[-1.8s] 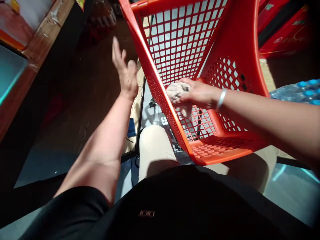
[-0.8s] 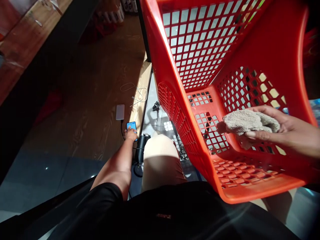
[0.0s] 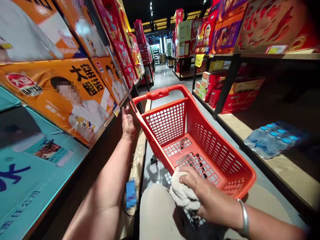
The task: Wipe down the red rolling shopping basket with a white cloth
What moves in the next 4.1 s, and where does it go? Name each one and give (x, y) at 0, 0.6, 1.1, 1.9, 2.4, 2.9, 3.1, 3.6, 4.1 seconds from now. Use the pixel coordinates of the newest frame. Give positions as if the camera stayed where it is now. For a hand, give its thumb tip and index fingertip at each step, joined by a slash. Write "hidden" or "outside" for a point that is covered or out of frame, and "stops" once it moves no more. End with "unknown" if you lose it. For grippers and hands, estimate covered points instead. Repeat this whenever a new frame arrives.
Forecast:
red rolling shopping basket: (190, 143) (190, 133) (195, 127) (186, 129) (197, 128) (199, 127) (195, 125) (192, 129) (195, 127)
white cloth: (184, 192) (218, 157) (209, 142) (197, 122) (186, 127) (189, 125) (175, 128) (227, 124) (179, 131)
left hand: (129, 115)/(127, 106) (139, 122)/(132, 106) (158, 129)/(157, 118) (165, 141)/(165, 128) (167, 143)/(163, 130) (169, 135)/(163, 133) (169, 135)/(164, 132) (175, 137)/(163, 134) (175, 138)/(163, 134)
right hand: (197, 210)/(176, 189) (223, 166)/(212, 159) unknown

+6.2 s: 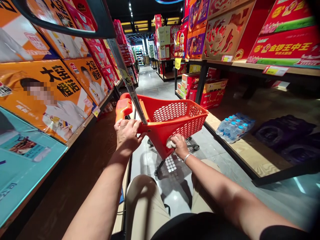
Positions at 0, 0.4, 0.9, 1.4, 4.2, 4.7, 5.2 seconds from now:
red rolling shopping basket: (166, 124) (167, 123) (161, 124) (156, 123) (156, 126) stops
white cloth: (171, 143) (147, 133) (179, 118) (161, 126) hidden (178, 122) (196, 121)
left hand: (145, 132)/(141, 124) (141, 132)/(141, 123) (136, 127)/(131, 120) (153, 131)/(148, 125) (150, 133)/(149, 130) stops
right hand: (175, 144)/(168, 141) (151, 135)/(146, 130) (183, 125)/(176, 118) (162, 132)/(159, 126) unknown

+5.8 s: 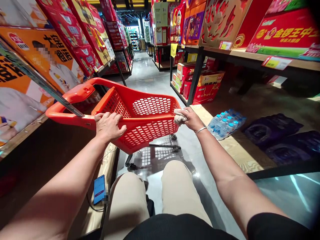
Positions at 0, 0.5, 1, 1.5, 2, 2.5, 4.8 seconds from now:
red rolling shopping basket: (135, 120) (135, 118) (135, 118) (133, 117) (133, 115) (133, 113) (131, 109)
white cloth: (180, 117) (172, 119) (176, 112) (160, 118) (177, 127) hidden (155, 136)
left hand: (126, 125)/(122, 121) (123, 123)/(118, 120) (125, 123)/(121, 120) (132, 127)/(134, 117) (134, 122)/(134, 114) (133, 120)/(134, 113) (149, 125)/(147, 124)
right hand: (180, 121)/(176, 113) (170, 122)/(169, 121) (173, 116)/(173, 109) (161, 121)/(160, 117) (175, 131)/(178, 126) unknown

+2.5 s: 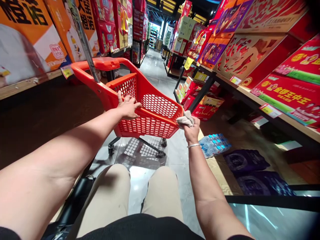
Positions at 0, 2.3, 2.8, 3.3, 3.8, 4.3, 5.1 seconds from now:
white cloth: hidden (155, 137) (171, 134) (166, 141) (163, 147) (153, 133) (161, 134)
left hand: (138, 115)/(140, 108) (153, 126)/(150, 124) (150, 125)/(148, 124) (147, 126)/(147, 127) (145, 131)/(142, 131) (143, 130)/(146, 121) (135, 128)/(140, 120)

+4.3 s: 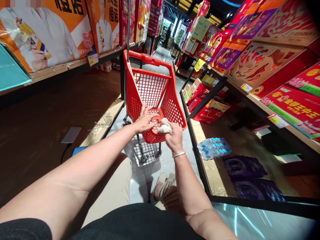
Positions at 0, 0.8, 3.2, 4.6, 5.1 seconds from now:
white cloth: (164, 127) (170, 129) (168, 131) (158, 117) (155, 127)
left hand: (154, 124)/(157, 116) (146, 120)/(151, 114) (144, 131)/(149, 126) (143, 132)/(145, 127) (142, 132)/(145, 126)
right hand: (166, 133)/(164, 124) (174, 133)/(170, 127) (164, 134)/(167, 129) (154, 123)/(158, 117) unknown

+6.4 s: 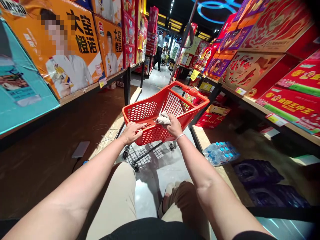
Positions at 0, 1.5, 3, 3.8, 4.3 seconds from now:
red rolling shopping basket: (160, 117) (170, 126) (177, 124) (170, 126) (166, 128)
white cloth: hidden (170, 131) hidden (163, 143) hidden
left hand: (143, 131)/(147, 125) (141, 133)/(141, 131) (169, 132)/(168, 128) (154, 124)/(154, 126) (152, 126)/(152, 128)

